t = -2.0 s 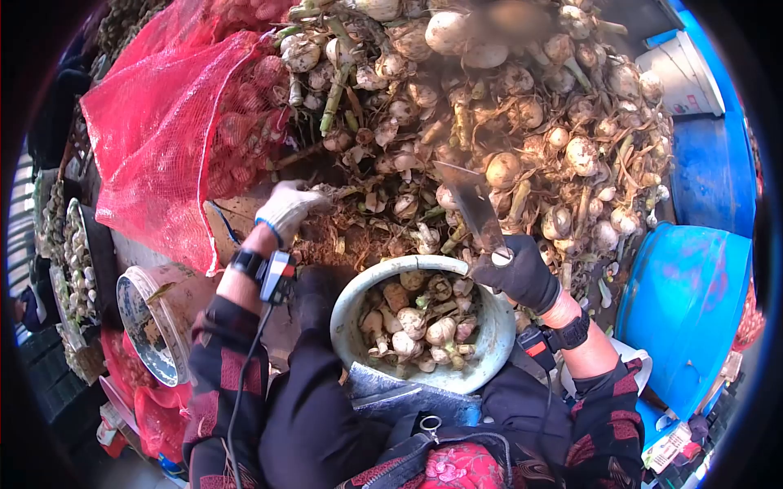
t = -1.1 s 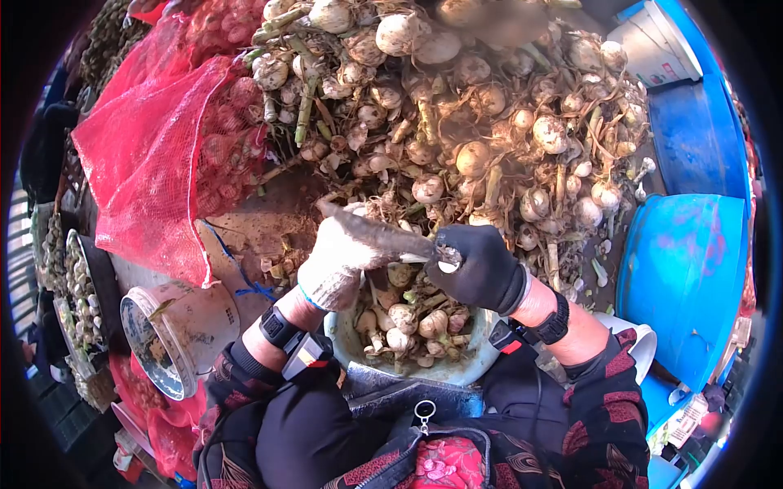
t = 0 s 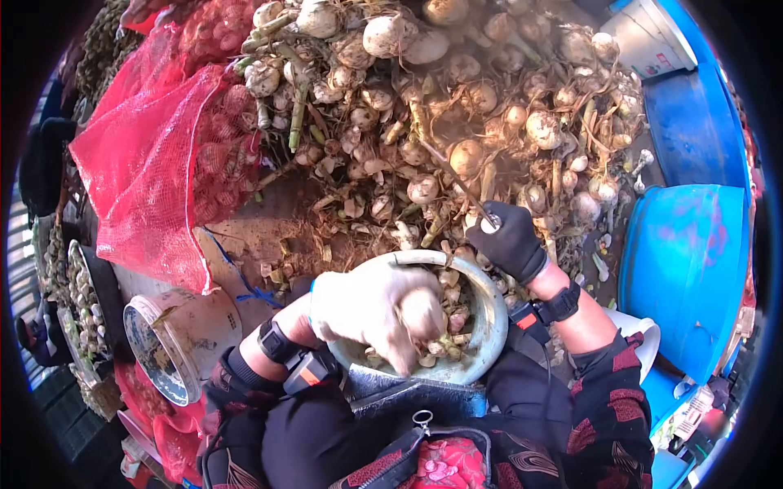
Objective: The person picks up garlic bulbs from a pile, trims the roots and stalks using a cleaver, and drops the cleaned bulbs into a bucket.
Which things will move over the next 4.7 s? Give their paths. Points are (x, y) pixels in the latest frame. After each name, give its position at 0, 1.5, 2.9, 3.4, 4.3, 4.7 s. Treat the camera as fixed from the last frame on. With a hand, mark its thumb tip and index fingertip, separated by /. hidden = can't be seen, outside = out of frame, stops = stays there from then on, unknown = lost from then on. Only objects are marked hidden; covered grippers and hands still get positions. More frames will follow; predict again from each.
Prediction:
steel cleaver: (455, 181) (464, 192) (440, 212) (469, 171) (480, 182) (457, 187)
garlic bulb: hidden hidden (401, 275) (379, 250) (427, 299) (427, 299)
garlic bulb: (422, 188) (422, 188) (422, 188) (422, 188) (421, 188) (398, 168)
left hand: (405, 333)/(431, 290) (352, 243)/(359, 231) (409, 325)/(421, 276) (385, 236)/(401, 216) (422, 210)/(409, 192) (426, 194)/(401, 155)
right hand: (472, 229)/(483, 225) (478, 248)/(489, 244) (461, 247)/(474, 246) (447, 269)/(461, 252) (487, 250)/(491, 239) (489, 244)/(499, 241)

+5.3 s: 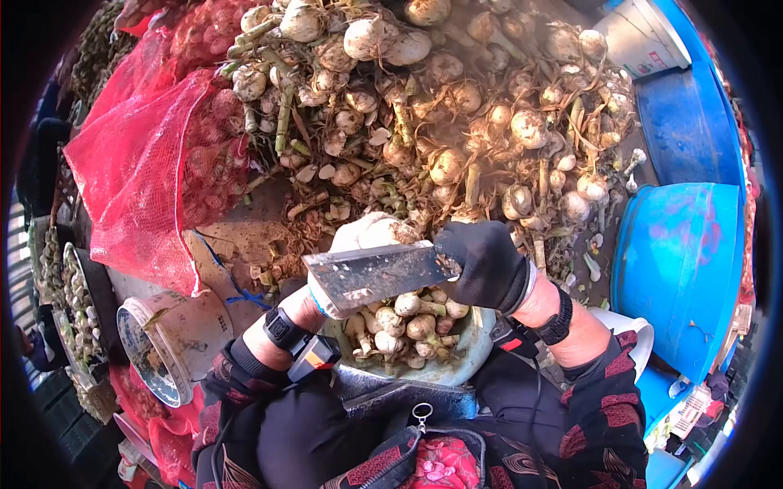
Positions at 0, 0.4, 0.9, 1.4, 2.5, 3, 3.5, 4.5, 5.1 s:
steel cleaver: (373, 274) (437, 211) (372, 265) (415, 242) (399, 224) (376, 271) (459, 177) (452, 172) (445, 191)
garlic bulb: (389, 235) (393, 291) (343, 177) (332, 226) hidden hidden hidden hidden hidden
garlic bulb: (466, 224) (466, 224) (466, 224) (466, 224) (367, 202) (382, 238) (360, 212) (401, 282) hidden
left hand: (394, 287)/(404, 240) (383, 320)/(412, 260) (304, 184)/(358, 169) (327, 238)/(370, 196) (375, 237)/(382, 196) (381, 289)/(394, 259) (344, 219)/(388, 218) (416, 281)/(420, 265) (377, 246)/(376, 211)
right hand: (436, 269)/(442, 257) (465, 239)/(478, 240) (417, 298)/(428, 288) (425, 279)/(437, 270) (441, 251)/(450, 243) (430, 270)/(437, 260) (438, 255)/(446, 251) (439, 254)/(447, 237) (454, 254)/(460, 248)

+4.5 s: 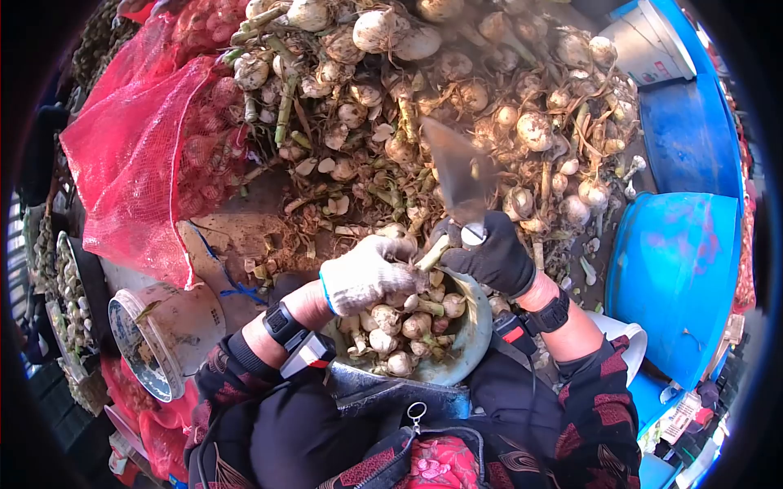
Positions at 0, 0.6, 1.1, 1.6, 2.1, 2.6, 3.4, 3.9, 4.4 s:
steel cleaver: (458, 171) (447, 190) (466, 166) (471, 161) (475, 170) (367, 270) (431, 182) (462, 164) (397, 225)
garlic bulb: (344, 170) (344, 170) (345, 166) (346, 161) (348, 157) (358, 224) (371, 260) (359, 245) (383, 297)
left hand: (417, 280)/(421, 264) (377, 244)/(377, 208) (338, 186)/(345, 169) (343, 188)/(349, 170) (361, 219)/(358, 173) (351, 285)/(357, 239) (381, 286)/(400, 229) (300, 205)/(375, 200) (402, 294)/(409, 280)
right hand: (442, 254)/(450, 237) (454, 254)/(461, 248) (457, 246)/(461, 238) (460, 239)/(462, 235) (465, 245)/(471, 239) (430, 273)/(443, 266) (459, 237)/(472, 237) (426, 259)/(431, 245) (440, 275)/(450, 268)

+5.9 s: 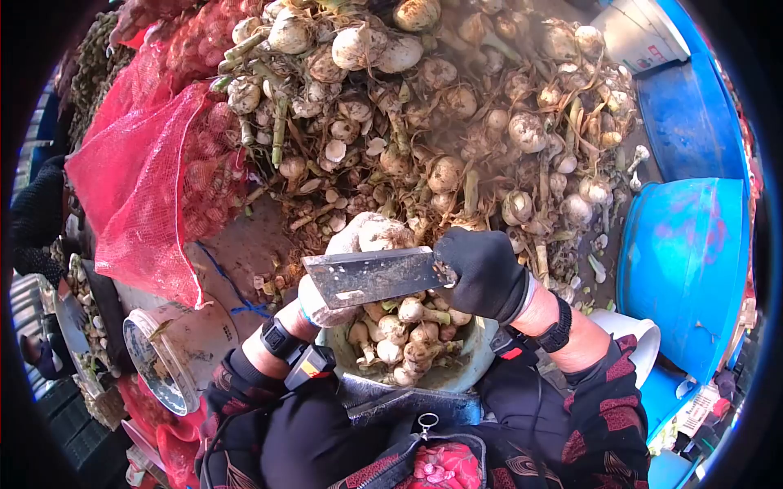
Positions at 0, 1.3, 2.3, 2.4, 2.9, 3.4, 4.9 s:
steel cleaver: (371, 275) (422, 196) (431, 196) (427, 201) (386, 226) (369, 277) (425, 218)
garlic bulb: (383, 236) (386, 283) hidden hidden hidden hidden hidden
garlic bulb: (291, 167) (291, 167) (291, 167) (297, 173) (330, 202) (364, 239) (399, 332)
left hand: (371, 296)/(377, 265) (384, 307)/(403, 285) (333, 215)/(305, 180) (297, 189)/(274, 175) (346, 222)/(336, 190) (375, 274)/(372, 233) (399, 323)/(413, 285)
right hand: (437, 272)/(443, 263) (432, 266)/(436, 252) (448, 256)/(457, 250) (445, 256)/(455, 251) (429, 251)/(441, 245) (426, 267)/(431, 259) (449, 272)/(462, 264)

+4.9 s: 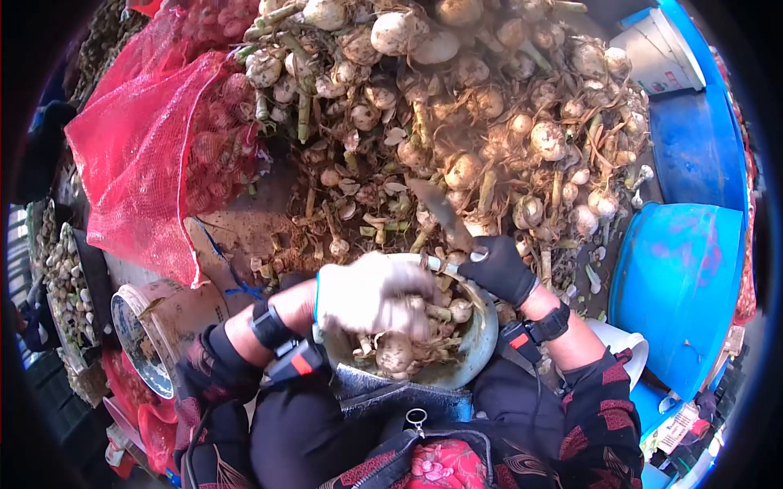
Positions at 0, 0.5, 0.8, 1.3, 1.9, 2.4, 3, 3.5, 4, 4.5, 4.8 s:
steel cleaver: (440, 213) (455, 197) (429, 207) (399, 220) (378, 245) (417, 188) (401, 196) (437, 200) (433, 195) (362, 259) (362, 276)
garlic bulb: (329, 176) (333, 179) (336, 181) (340, 185) (381, 248) (398, 255) (374, 255) hidden hidden hidden hidden
garlic bulb: hidden hidden hidden hidden (300, 197) (300, 197) (300, 197) (317, 205) (337, 214) (361, 226) (369, 237)
left hand: (414, 317)/(430, 280) (341, 189)/(326, 179) (334, 213)/(332, 181) (353, 212)/(344, 174) (383, 307)/(401, 278) (422, 286)/(416, 241) (384, 232)/(390, 228) (338, 241)/(347, 220) (304, 219)/(308, 197) (372, 262)/(376, 214) (348, 277)/(374, 255)
right hand: (459, 269)/(473, 262) (466, 250)/(477, 247) (450, 257)/(458, 249) (439, 253)/(450, 248) (428, 249)/(435, 245) (416, 275)/(432, 253) (408, 255)/(434, 246) (456, 246)/(468, 240) (447, 247)/(460, 241) (416, 267)/(426, 253) (425, 277)/(431, 263)

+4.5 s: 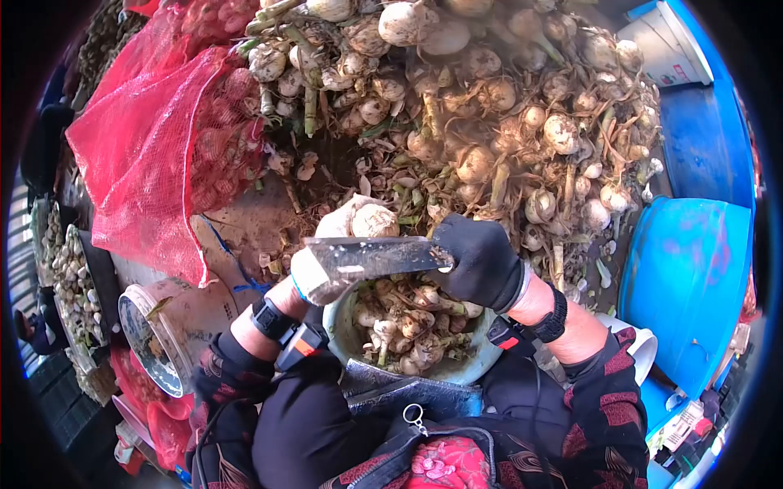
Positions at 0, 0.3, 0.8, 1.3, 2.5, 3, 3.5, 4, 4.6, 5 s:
steel cleaver: (373, 257) (374, 274) (450, 183) (472, 166) (431, 178) (384, 231) (389, 264) (448, 192) (481, 155) (420, 246)
garlic bulb: (373, 222) (380, 233) (382, 248) (378, 253) hidden hidden hidden hidden hidden hidden
garlic bulb: hidden hidden hidden hidden (293, 159) (366, 192) (393, 225) (390, 252) (382, 257) (382, 273)
left hand: (384, 259)/(388, 209) (359, 275)/(385, 251) (394, 281)/(419, 248) (375, 223)/(404, 220) (311, 170)/(288, 160) (382, 228)/(372, 168) (405, 265)/(412, 227) (411, 307)/(423, 247) (393, 233)/(404, 228) (383, 261)/(406, 241)
right hand: (429, 264)/(439, 250) (438, 275)/(445, 260) (465, 231)/(477, 234) (453, 248)/(459, 233) (450, 232)/(462, 227) (440, 237)/(455, 231) (453, 256)/(460, 245) (472, 235)/(483, 231) (450, 244)/(455, 227) (452, 260)/(460, 254)

